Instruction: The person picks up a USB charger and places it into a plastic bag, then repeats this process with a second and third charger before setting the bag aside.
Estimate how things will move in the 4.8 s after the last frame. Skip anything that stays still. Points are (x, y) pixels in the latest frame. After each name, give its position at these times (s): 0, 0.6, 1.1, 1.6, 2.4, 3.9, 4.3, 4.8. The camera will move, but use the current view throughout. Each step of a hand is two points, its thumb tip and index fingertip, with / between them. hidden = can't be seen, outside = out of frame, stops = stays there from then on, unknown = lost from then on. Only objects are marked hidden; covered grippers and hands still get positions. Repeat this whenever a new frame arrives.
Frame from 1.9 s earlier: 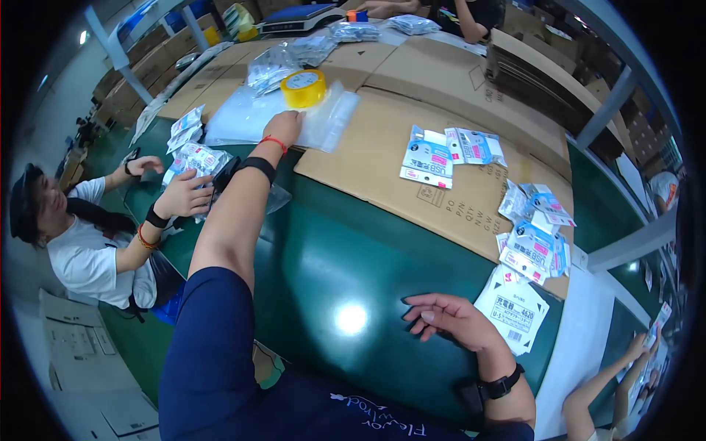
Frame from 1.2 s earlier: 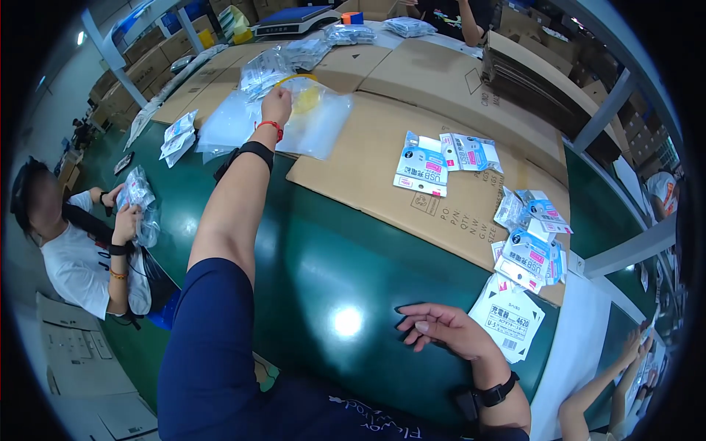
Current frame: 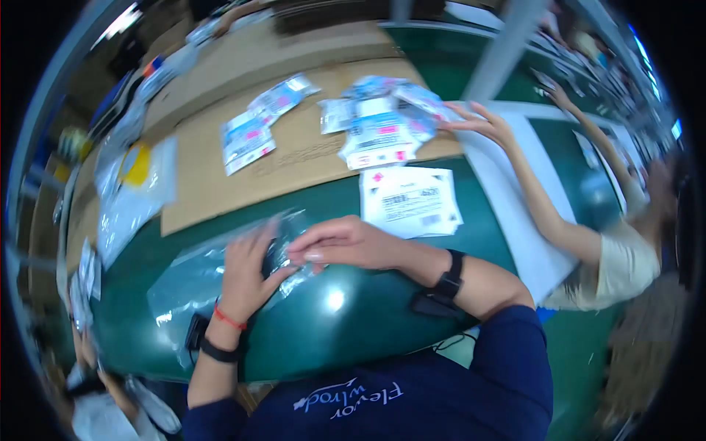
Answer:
clear plastic bag: (221, 281) (223, 277) (242, 268) (253, 271) (242, 268) (233, 268) stops
USB charger packs: (247, 141) (247, 141) (247, 141) (247, 141) (247, 141) (241, 201) (293, 221) (241, 203)
left hand: (291, 266)/(279, 227) (265, 247)/(262, 222) (285, 265)/(275, 227) (265, 267)/(240, 234) (260, 258)/(234, 225) (210, 223)/(226, 202) (257, 227)/(277, 203) (254, 244)/(256, 217)
right hand: (314, 261)/(293, 255) (316, 284)/(289, 265) (322, 304)/(293, 280) (342, 275)/(311, 247) (342, 245)/(319, 221) (265, 132)/(251, 114) (274, 206)/(259, 163) (268, 196)/(277, 147)

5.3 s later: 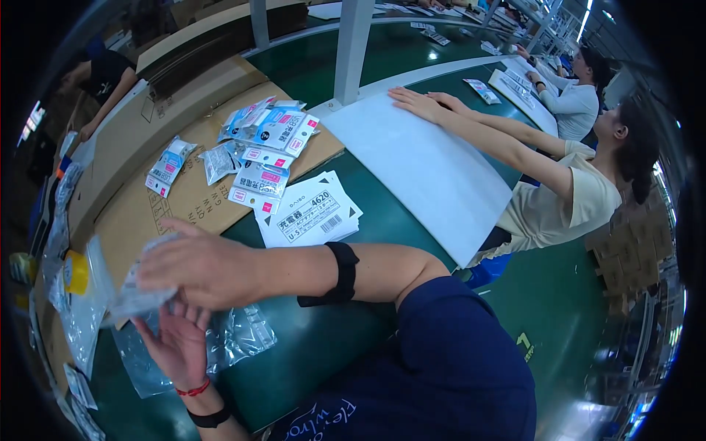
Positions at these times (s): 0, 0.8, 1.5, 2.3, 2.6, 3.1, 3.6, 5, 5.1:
clear plastic bag: (199, 347) (199, 347) (199, 347) (199, 347) (199, 347) (199, 347) (199, 347) (177, 344) (176, 345)
USB charger packs: (143, 287) (195, 315) (193, 320) (196, 316) (195, 312) (173, 318) (161, 318) (254, 269) (252, 269)
USB charger pack: (259, 185) (259, 185) (187, 186) (209, 236) (212, 233) (161, 258) (168, 322) hidden hidden
left hand: (142, 315)/(162, 280) (164, 308)/(162, 283) (160, 312)/(158, 287) (167, 306)/(159, 283) (165, 306)/(158, 283) (139, 315)/(133, 295) (130, 316)/(124, 302) (200, 301)/(196, 305) (197, 300)/(193, 303)
right hand: (177, 305)/(154, 291) (245, 242)/(229, 239) (200, 167)/(181, 153) (222, 237)/(203, 231) (235, 252)/(208, 237) (183, 271)/(172, 249) (203, 322)/(193, 308) (240, 271)/(233, 257) (238, 272)/(232, 258)

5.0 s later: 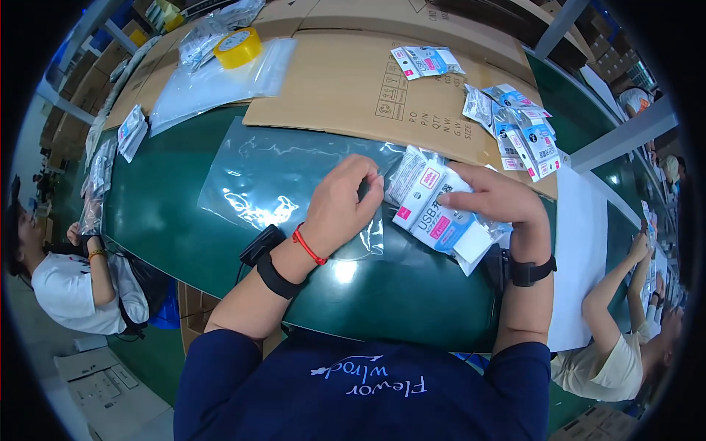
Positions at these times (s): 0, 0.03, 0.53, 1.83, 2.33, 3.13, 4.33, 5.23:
clear plastic bag: (298, 187) (299, 188) (306, 189) (317, 198) (321, 211) (337, 217) (351, 226) (350, 225)
USB charger packs: (443, 209) (442, 207) (427, 227) (365, 209) (328, 221) (282, 194) (269, 183) (269, 183)
USB charger packs: hidden hidden hidden (482, 160) (482, 160) (482, 160) (482, 160) (416, 169)
left hand: (379, 183)/(370, 182) (380, 181)/(372, 178) (387, 185)/(383, 178) (429, 306)/(422, 304) (432, 324)/(429, 317) (438, 285)/(454, 266) (341, 203)/(328, 163) (415, 239)/(371, 144)
right hand: (443, 202)/(436, 183) (441, 200)/(433, 183) (422, 212)/(413, 201) (366, 198)/(361, 188) (351, 219)/(352, 195) (313, 195)/(333, 156) (423, 279)/(407, 270) (449, 255)/(447, 180)

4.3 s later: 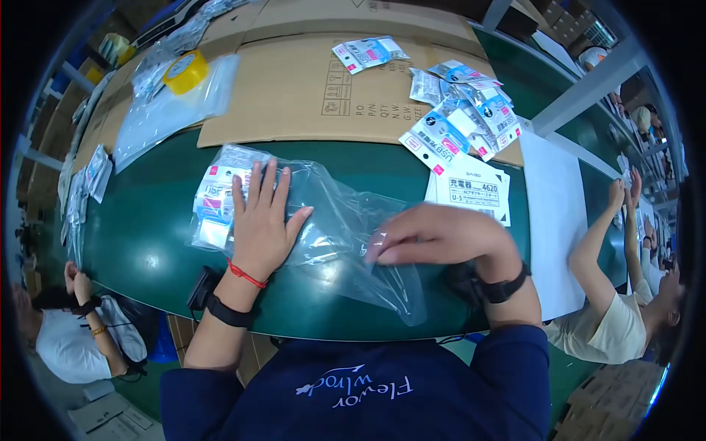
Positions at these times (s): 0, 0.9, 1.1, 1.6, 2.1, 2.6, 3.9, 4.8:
USB charger pack: (370, 53) (370, 53) (370, 53) (370, 53) (353, 79) (294, 70) (370, 86) hidden
USB charger packs: (439, 138) (357, 160) (351, 197) (354, 180) (342, 171) (324, 161) (359, 154) (322, 151)
left hand: (302, 208)/(283, 170) (376, 232)/(314, 144) (383, 259)/(325, 153) (341, 200)/(348, 181) (322, 183)/(337, 170) (307, 175)/(318, 157) (343, 183)/(341, 160) (312, 169)/(317, 158)
right hand: (391, 270)/(375, 264) (406, 242)/(388, 165) (397, 272)/(363, 213) (363, 72)/(351, 63) (364, 121)/(363, 105) unknown

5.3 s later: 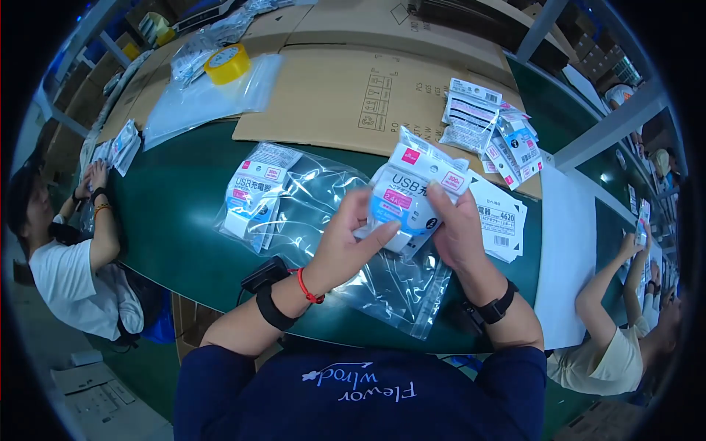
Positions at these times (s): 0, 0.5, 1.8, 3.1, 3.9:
clear plastic bag: (336, 234) (336, 234) (335, 230) (318, 227) (328, 227)
USB charger packs: (415, 193) (428, 219) (466, 286) (387, 265) (302, 214)
left hand: (392, 222)/(386, 201) (401, 215)/(395, 188) (398, 277)/(393, 274) (406, 305)/(415, 296) (420, 340)/(434, 322)
right hand: (437, 180)/(428, 155) (437, 196)/(435, 163) (465, 268)/(453, 250) (392, 247)/(382, 231) (337, 204)/(337, 205)

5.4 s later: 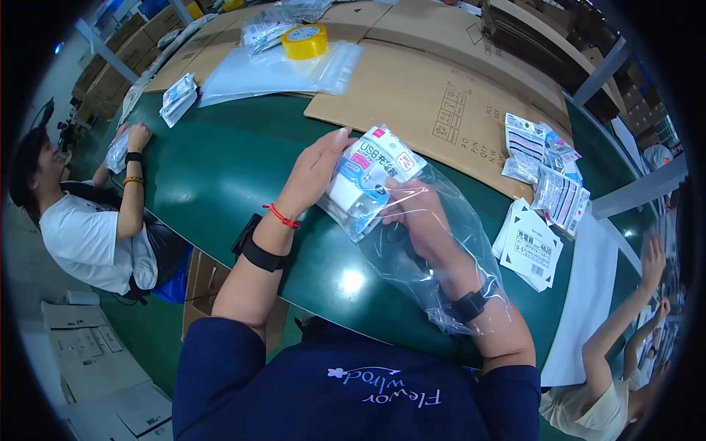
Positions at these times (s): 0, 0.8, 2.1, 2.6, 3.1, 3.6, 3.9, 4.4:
clear plastic bag: (410, 226) (386, 203) (377, 214) stops
USB charger packs: (372, 180) (319, 161) (312, 159) stops
USB charger packs: hidden hidden (453, 159) (438, 175) (425, 169) (444, 189) (465, 200) (478, 191)
USB charger pack: (524, 149) (524, 149) (524, 149) (515, 147) (481, 151) (506, 159) (473, 188) (480, 180)
left hand: (342, 134)/(352, 135) (341, 168)/(345, 135) (435, 181)/(449, 170) (424, 189)/(431, 178) (416, 174)/(427, 168) (426, 186)/(439, 183) (457, 223)/(461, 199) (449, 221)/(445, 183)
right hand: (390, 180)/(385, 191) (445, 233)/(445, 201) (486, 205)/(491, 148) (538, 155)/(537, 135) (482, 177)/(484, 151) (537, 174)/(531, 157) (501, 198)/(500, 174) (495, 216)/(485, 194)

